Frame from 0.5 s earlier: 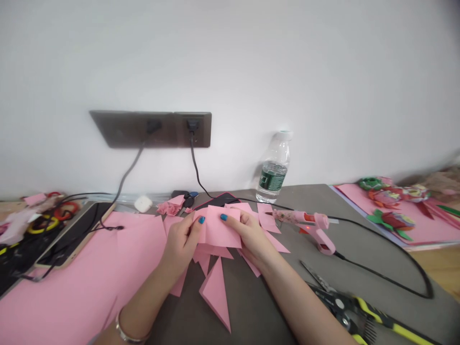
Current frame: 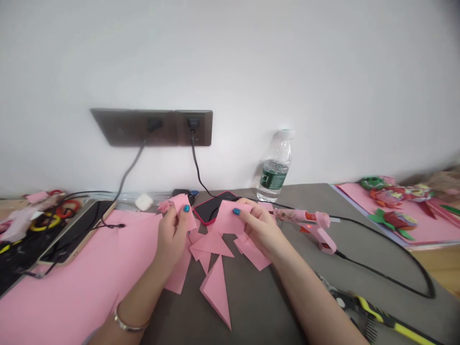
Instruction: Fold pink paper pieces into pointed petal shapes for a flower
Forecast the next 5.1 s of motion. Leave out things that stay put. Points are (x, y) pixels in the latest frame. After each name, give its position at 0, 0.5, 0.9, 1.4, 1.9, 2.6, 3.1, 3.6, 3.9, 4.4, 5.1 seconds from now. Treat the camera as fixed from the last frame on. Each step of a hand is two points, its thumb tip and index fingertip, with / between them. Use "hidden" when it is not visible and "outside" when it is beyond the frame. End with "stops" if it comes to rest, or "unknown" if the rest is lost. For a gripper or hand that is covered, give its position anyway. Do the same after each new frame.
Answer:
creased pink paper petal: (230, 218) (214, 287) (194, 319) stops
creased pink paper petal: (212, 243) (212, 243) (212, 243) (212, 243) (220, 235) (215, 227) (213, 227) (212, 221) (214, 235) (225, 231) (214, 223)
small pink paper scrap: (181, 208) (188, 210) (215, 222) (249, 212) hidden hidden hidden hidden hidden hidden hidden
left hand: (188, 205)/(184, 223) (192, 207)/(194, 215) (215, 226)/(213, 212) (213, 232)/(209, 232) (215, 235)/(199, 239) (207, 215)/(215, 215) (212, 224)/(209, 222) (209, 216)/(208, 220) (210, 217)/(208, 234) (222, 244)/(217, 204) (206, 216)/(208, 221)
right hand: (232, 209)/(234, 214) (229, 301)/(212, 278) (217, 225)/(218, 219) (244, 206)/(250, 207) (228, 215)/(226, 213) (219, 231)/(229, 233) (220, 223)/(227, 228) (217, 223)/(226, 228) (220, 219)/(231, 231) (227, 211)/(226, 220) (214, 227)/(218, 224)

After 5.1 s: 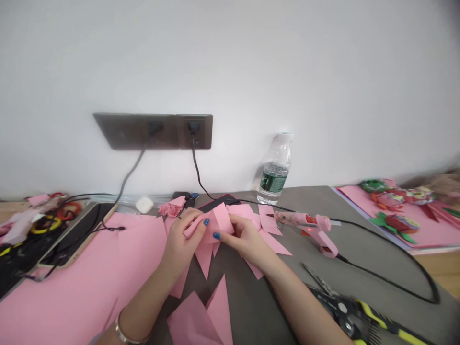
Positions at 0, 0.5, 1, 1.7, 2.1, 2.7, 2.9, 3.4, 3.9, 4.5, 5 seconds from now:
creased pink paper petal: (214, 226) (224, 240) (226, 246) (219, 236) (223, 235) (227, 263) (228, 275) (231, 270) (227, 249) (225, 227) (214, 238)
left hand: (206, 219)/(209, 224) (214, 225)/(208, 224) (211, 228)/(214, 230) (204, 219)/(208, 221) (209, 224)/(214, 227) (217, 238)/(205, 250) (218, 248)/(213, 255) (219, 240)/(216, 253) (217, 232)/(211, 239) (216, 230)/(215, 228) (212, 223)/(215, 213)
right hand: (214, 230)/(218, 227) (226, 218)/(230, 222) (232, 224)/(222, 227) (228, 224)/(220, 220) (224, 222)/(223, 229) (222, 237)/(228, 248) (219, 251)/(229, 261) (220, 243)/(230, 253) (223, 224)/(228, 233) (229, 215)/(234, 221) (223, 222)/(232, 234)

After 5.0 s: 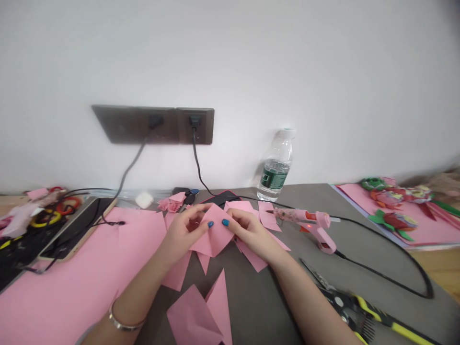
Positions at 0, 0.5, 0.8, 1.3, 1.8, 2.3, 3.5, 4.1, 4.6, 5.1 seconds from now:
creased pink paper petal: (213, 233) (215, 253) (220, 258) (221, 255) (219, 257) (220, 260) (220, 248) (218, 242) (215, 236) (203, 231)
left hand: (212, 219)/(215, 209) (218, 234)/(208, 245) (221, 234)/(209, 247) (221, 232)/(215, 245) (220, 233)/(209, 247) (217, 236)/(204, 249) (220, 232)/(210, 243) (216, 228)/(212, 238) (215, 229)/(205, 238) (209, 221)/(206, 227)
right hand: (223, 217)/(232, 229) (218, 229)/(227, 239) (219, 229)/(229, 242) (220, 224)/(226, 237) (217, 230)/(224, 240) (218, 229)/(227, 241) (219, 221)/(226, 235) (219, 218)/(224, 233) (221, 213)/(228, 229) (222, 213)/(228, 227)

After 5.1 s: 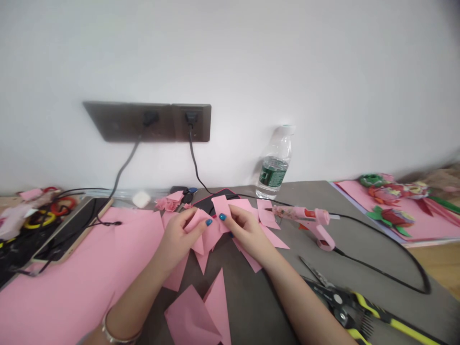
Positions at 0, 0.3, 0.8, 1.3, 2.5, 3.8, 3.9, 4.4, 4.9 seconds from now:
creased pink paper petal: (201, 231) (200, 230) (198, 216) (190, 218) (232, 333) stops
creased pink paper petal: (202, 262) (202, 262) (202, 262) (202, 262) (202, 262) (207, 237) (211, 237) (212, 222) (214, 211)
small pink paper scrap: (221, 209) (230, 202) (242, 202) (238, 208) (238, 208) hidden hidden hidden hidden
left hand: (206, 220)/(204, 226) (208, 221)/(205, 224) (196, 210)/(200, 209) (184, 201)/(191, 198) (195, 212)/(198, 211) (213, 221)/(211, 231) (212, 221)/(213, 227) (206, 217)/(205, 198) (208, 220)/(209, 210)
right hand: (219, 212)/(226, 226) (230, 203)/(234, 216) (241, 207)/(240, 196) (252, 214)/(246, 192) (231, 253)/(220, 249) (214, 234)/(209, 222) (215, 239)/(207, 225) (216, 217)/(222, 221) (219, 215)/(224, 223)

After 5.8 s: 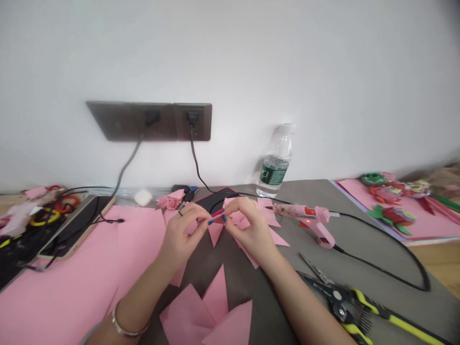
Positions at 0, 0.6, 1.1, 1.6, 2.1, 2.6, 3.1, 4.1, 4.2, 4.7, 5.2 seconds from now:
creased pink paper petal: (216, 218) (216, 219) (222, 218) (211, 212) (212, 213) (210, 213) (214, 222) (220, 259) (220, 259) (219, 260) (218, 250)
left hand: (207, 218)/(211, 226) (204, 218)/(206, 223) (214, 228)/(214, 207) (201, 210)/(204, 212) (206, 207)/(207, 213) (206, 211)/(202, 206) (205, 210)/(207, 212) (220, 230)/(214, 244) (222, 232)/(212, 246) (220, 230)/(213, 246) (220, 233)/(209, 245)
right hand: (230, 217)/(227, 221) (224, 212)/(224, 223) (231, 203)/(237, 216) (216, 218)/(224, 222) (226, 213)/(219, 202) (224, 212)/(220, 231) (220, 218)/(222, 195) (218, 223)/(235, 238) (219, 223)/(232, 240) (219, 223)/(228, 239) (220, 218)/(229, 235)

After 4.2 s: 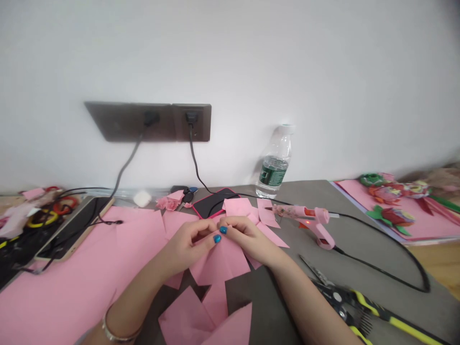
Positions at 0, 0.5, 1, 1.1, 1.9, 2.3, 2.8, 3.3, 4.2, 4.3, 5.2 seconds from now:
creased pink paper petal: (219, 261) (218, 262) (218, 251) (218, 249) (213, 232) (216, 237) (206, 231) (180, 206) (187, 215) (187, 216) (209, 245)
folded pink paper triangle: (214, 237) (214, 237) (214, 237) (214, 237) (214, 237) (214, 237) (214, 237) (214, 237) (213, 227) (212, 223) (214, 210)
left hand: (221, 233)/(211, 248) (219, 231)/(213, 247) (219, 234)/(208, 246) (218, 232)/(207, 247) (217, 241)/(195, 241) (218, 229)/(201, 243) (213, 221)/(199, 236) (185, 200)/(182, 196) (187, 202)/(189, 207) (187, 201)/(190, 207) (206, 220)/(210, 201)
right hand: (218, 224)/(231, 241) (218, 225)/(227, 240) (220, 219)/(229, 236) (220, 219)/(230, 236) (219, 217)/(235, 230) (217, 219)/(231, 233) (240, 197)/(238, 210) (234, 206)/(234, 195) (216, 234)/(220, 245) (219, 226)/(224, 237) (232, 204)/(237, 207)

